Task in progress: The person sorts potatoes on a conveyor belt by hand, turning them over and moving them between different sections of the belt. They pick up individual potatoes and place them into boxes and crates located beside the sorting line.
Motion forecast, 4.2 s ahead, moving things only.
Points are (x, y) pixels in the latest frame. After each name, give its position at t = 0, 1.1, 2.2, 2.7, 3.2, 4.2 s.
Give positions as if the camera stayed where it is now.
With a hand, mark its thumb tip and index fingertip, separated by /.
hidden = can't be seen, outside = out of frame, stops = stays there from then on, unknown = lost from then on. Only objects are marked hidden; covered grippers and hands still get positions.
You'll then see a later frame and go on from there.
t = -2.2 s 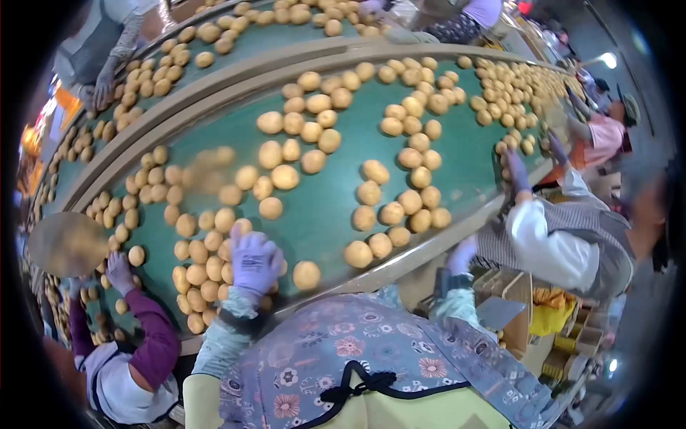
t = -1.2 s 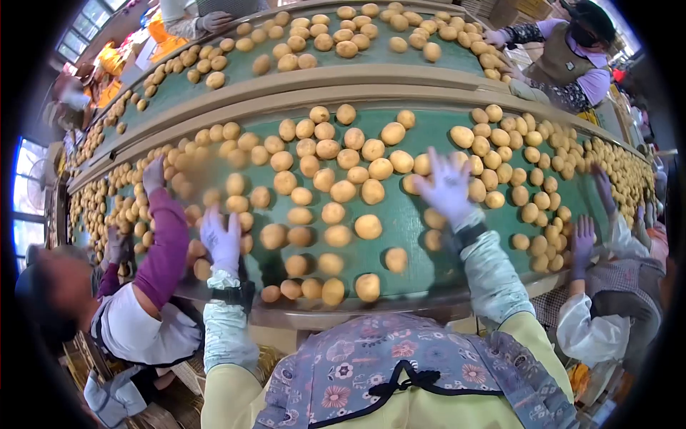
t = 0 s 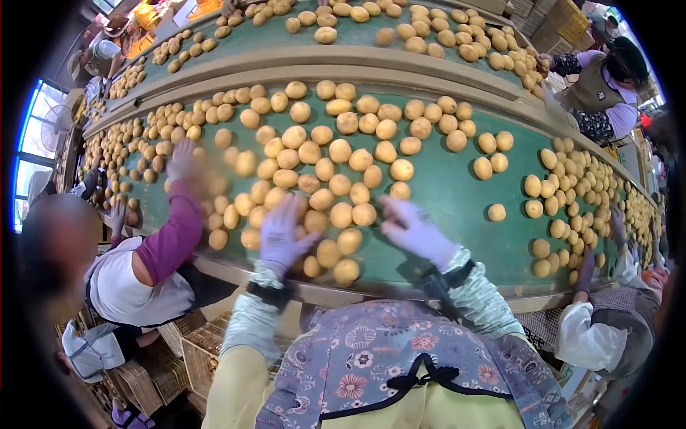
left hand: (315, 229)/(301, 194) (190, 202)/(176, 189) (216, 112)/(214, 95) (165, 177)/(159, 159) (147, 224)/(139, 199) (134, 188)/(128, 172)
right hand: (390, 225)/(387, 191) (281, 207)/(286, 174) (224, 210)/(234, 178) (238, 146)/(249, 119) (175, 221)/(178, 189) (152, 201)/(156, 178)

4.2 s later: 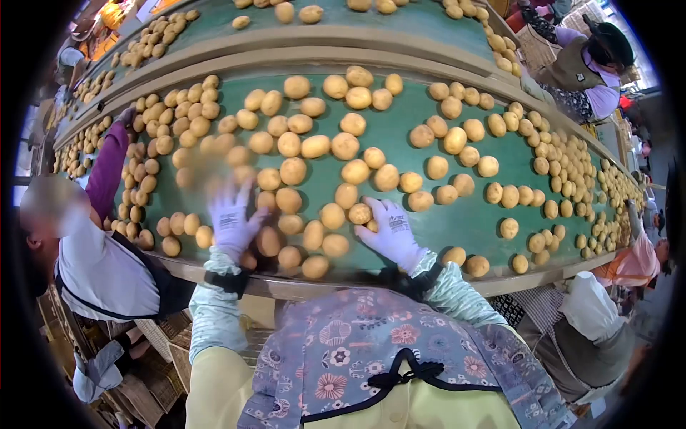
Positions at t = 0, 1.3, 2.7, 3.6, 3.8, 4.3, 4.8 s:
brownish yellow potato: hidden hidden (283, 234) hidden hidden outside hidden
left hand: (264, 206)/(248, 175) (180, 236)/(172, 214) (150, 228)/(149, 209) (144, 256)/(146, 245) (140, 256)/(143, 249) (132, 257)/(134, 253) (116, 242)/(116, 239)
right hand: (358, 227)/(368, 188) (216, 149)/(214, 130) (273, 247)/(285, 241) (185, 267)/(192, 265) (175, 303)/(181, 306) outside (143, 260)/(154, 256)

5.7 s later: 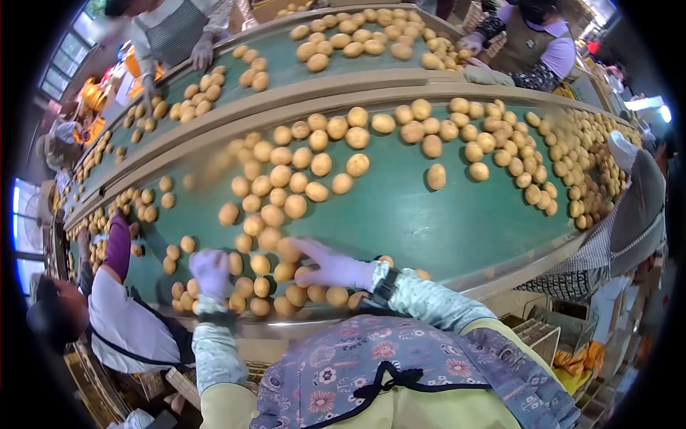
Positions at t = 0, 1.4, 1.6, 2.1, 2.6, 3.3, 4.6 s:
blemished yellow potato: hidden (339, 235) (339, 235) (156, 276) (169, 307) hidden hidden
left hand: (228, 255)/(222, 251) (243, 318)/(241, 292) (243, 319)/(243, 303) (157, 290)/(157, 281) (165, 312)/(156, 290) (133, 302)/(123, 285) (165, 314)/(168, 312)
right hand: (300, 273)/(295, 235) (376, 272)/(399, 252) (318, 237)/(340, 211) (158, 286)/(158, 261) (165, 306)/(171, 295) (150, 326)/(156, 312) (167, 206)/(171, 197)

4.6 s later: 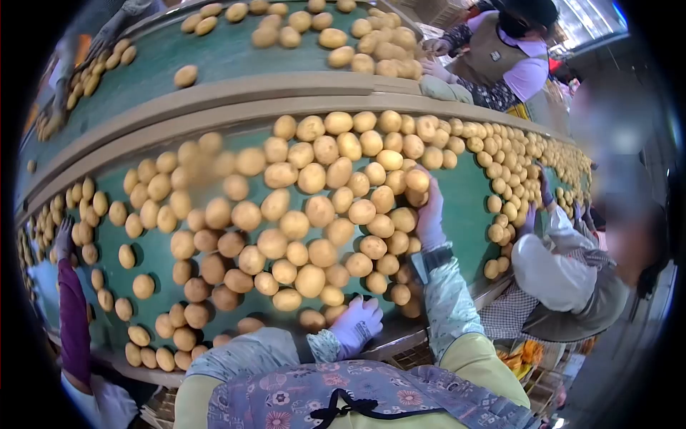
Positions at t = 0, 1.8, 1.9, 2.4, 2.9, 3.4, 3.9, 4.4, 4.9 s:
left hand: (366, 328)/(367, 324) (143, 368)/(118, 349) (144, 369)/(117, 349) (135, 390)/(111, 375) unknown
right hand: (428, 177)/(414, 166) (151, 275)/(146, 245) (119, 280)/(110, 252) (75, 247)/(66, 224) unknown

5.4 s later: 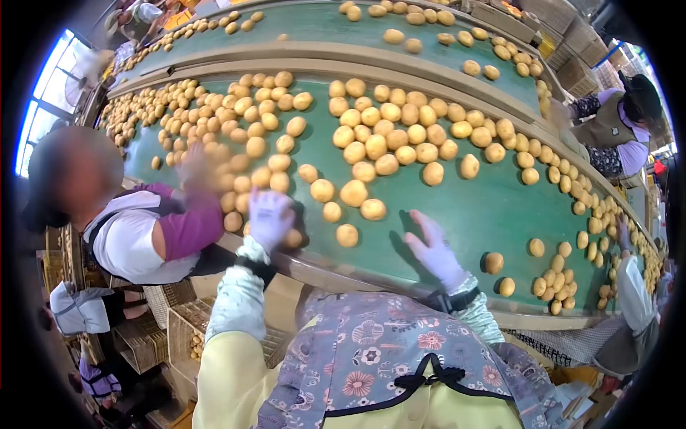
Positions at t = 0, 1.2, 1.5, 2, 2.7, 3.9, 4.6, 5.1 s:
left hand: (291, 213)/(291, 204) (263, 223)/(260, 204) (245, 220)/(244, 209) (188, 180)/(182, 164) (182, 190)/(174, 168) (141, 162)/(139, 152) (143, 133)/(142, 126) (145, 138)/(144, 124)
right hand: (410, 237)/(417, 211) (328, 94)/(337, 81) (277, 161)/(281, 135) (353, 193)/(376, 180) (185, 142)/(194, 123) (225, 144)/(237, 128) (181, 119)/(186, 102) (162, 144)/(163, 130)

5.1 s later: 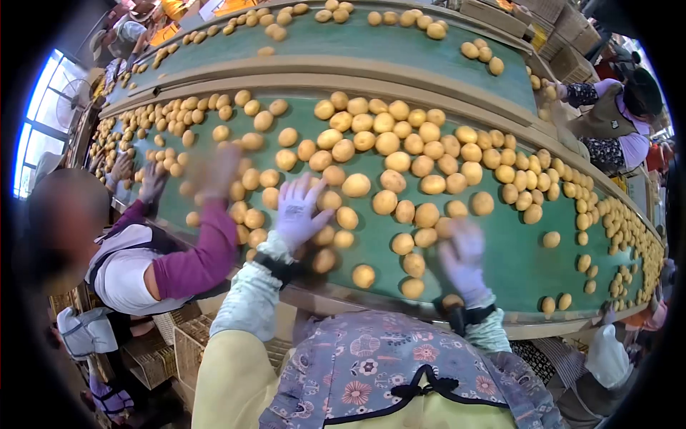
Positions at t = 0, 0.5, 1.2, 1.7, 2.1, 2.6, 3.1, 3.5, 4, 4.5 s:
yellow potato: hidden hidden hidden (311, 195) (308, 199) (344, 210) hidden hidden hidden hidden
left hand: (330, 208)/(327, 180) (337, 268)/(353, 249) (234, 194)/(231, 174) (243, 216)/(243, 206) (254, 242)/(260, 232) (172, 189)/(171, 181) (183, 230)/(186, 210) (157, 200)/(156, 189) (147, 192)/(145, 185) (136, 195)/(132, 181)
right hand: (446, 242)/(455, 217) (405, 188)/(428, 163) (383, 119)/(393, 116) (303, 190)/(313, 184) (305, 213)/(322, 178) (331, 200)/(350, 190) (204, 157)/(219, 139) (210, 150)/(225, 135) (166, 187)/(176, 174) (202, 131)/(206, 118)

